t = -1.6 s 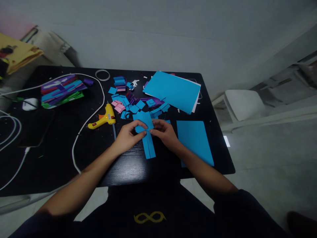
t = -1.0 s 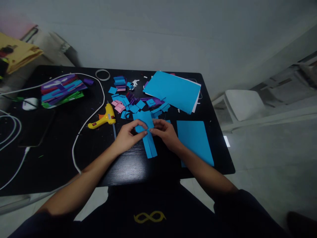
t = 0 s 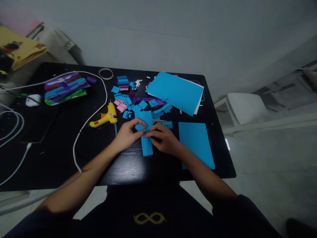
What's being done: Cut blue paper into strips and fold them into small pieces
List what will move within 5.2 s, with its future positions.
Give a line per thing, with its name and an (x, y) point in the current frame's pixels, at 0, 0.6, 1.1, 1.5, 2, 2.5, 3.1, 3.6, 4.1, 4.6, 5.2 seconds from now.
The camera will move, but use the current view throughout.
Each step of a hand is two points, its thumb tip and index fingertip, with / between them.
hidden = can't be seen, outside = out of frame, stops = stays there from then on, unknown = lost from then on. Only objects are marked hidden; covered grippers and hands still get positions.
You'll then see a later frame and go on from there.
right hand: (151, 137)/(144, 138) (152, 134)/(150, 130) (149, 137)/(150, 129) (148, 138)/(151, 130) (150, 137)/(148, 132) (150, 136)/(149, 133) (151, 135)/(148, 129) (150, 136)/(149, 129) (149, 137)/(149, 129) (148, 138)/(148, 131) (150, 137)/(147, 132)

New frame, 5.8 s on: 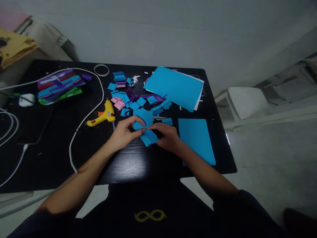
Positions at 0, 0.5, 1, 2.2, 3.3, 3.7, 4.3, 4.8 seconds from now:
creased blue paper strip: (146, 128) (145, 130) (144, 132) (146, 131) (147, 132) (145, 130) (148, 132) (151, 134)
left hand: (146, 130)/(144, 127) (146, 133)/(144, 128) (146, 133)/(144, 128) (144, 131)/(145, 128) (138, 141)/(149, 146) (139, 137)/(138, 141) (138, 138)/(143, 142) (143, 140)/(148, 143)
right hand: (150, 134)/(146, 130) (151, 134)/(145, 132) (150, 135)/(144, 133) (150, 136)/(147, 133) (153, 136)/(149, 135) (150, 137)/(147, 136) (148, 133)/(147, 133) (149, 135)/(147, 132)

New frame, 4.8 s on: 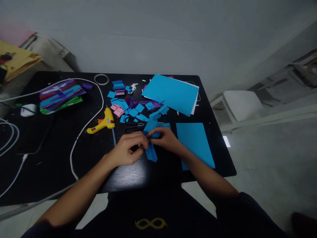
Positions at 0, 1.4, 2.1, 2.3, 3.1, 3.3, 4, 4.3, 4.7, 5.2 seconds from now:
left hand: (142, 146)/(147, 149) (147, 142)/(143, 143) (142, 135)/(142, 134) (145, 134)/(144, 137) (147, 140)/(144, 143) (147, 139)/(144, 143) (143, 144)/(152, 142) (144, 145)/(150, 144) (146, 143)/(147, 139) (146, 143)/(147, 139)

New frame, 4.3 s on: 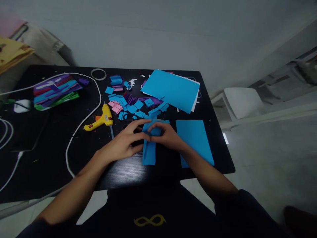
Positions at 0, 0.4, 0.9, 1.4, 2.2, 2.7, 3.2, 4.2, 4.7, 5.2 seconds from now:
left hand: (143, 143)/(149, 142) (145, 140)/(146, 136) (145, 140)/(146, 136) (144, 137)/(144, 134) (144, 135)/(143, 133) (144, 134)/(143, 134) (142, 138)/(148, 137) (143, 137)/(149, 133) (144, 137)/(149, 133) (144, 137)/(152, 134)
right hand: (147, 138)/(148, 133) (148, 135)/(148, 133) (147, 136)/(148, 134) (148, 134)/(150, 131) stops

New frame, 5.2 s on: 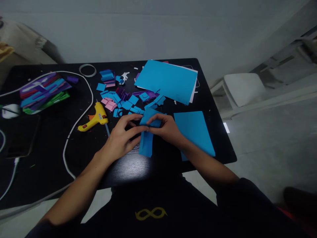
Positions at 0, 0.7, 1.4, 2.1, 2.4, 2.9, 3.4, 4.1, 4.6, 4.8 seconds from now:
left hand: (141, 134)/(148, 129) (142, 130)/(140, 132) (140, 134)/(137, 130) (140, 134)/(139, 124) (135, 135)/(142, 126) (140, 139)/(144, 136) stops
right hand: (145, 129)/(148, 125) (145, 131)/(147, 126) (144, 132)/(145, 127) (144, 134)/(143, 130) (144, 134)/(144, 129) (146, 135)/(145, 130) (145, 136)/(144, 130) (146, 136)/(145, 131) (149, 136)/(145, 131) (148, 133)/(145, 130)

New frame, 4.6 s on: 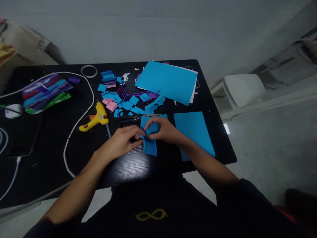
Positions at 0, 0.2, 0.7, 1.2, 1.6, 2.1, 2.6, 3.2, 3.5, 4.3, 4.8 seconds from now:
creased blue paper strip: (149, 135) (148, 134) (142, 125) (143, 120) (142, 117) stops
left hand: (142, 138)/(144, 137) (141, 138)/(143, 135) (139, 134)/(139, 130) (140, 134)/(138, 133) (143, 129)/(136, 128) (144, 130)/(138, 126) stops
right hand: (149, 137)/(145, 131) (148, 133)/(146, 130) (146, 138)/(145, 131) (143, 136)/(146, 131) (143, 131)/(148, 127) (144, 130)/(150, 124) (143, 127)/(150, 124) stops

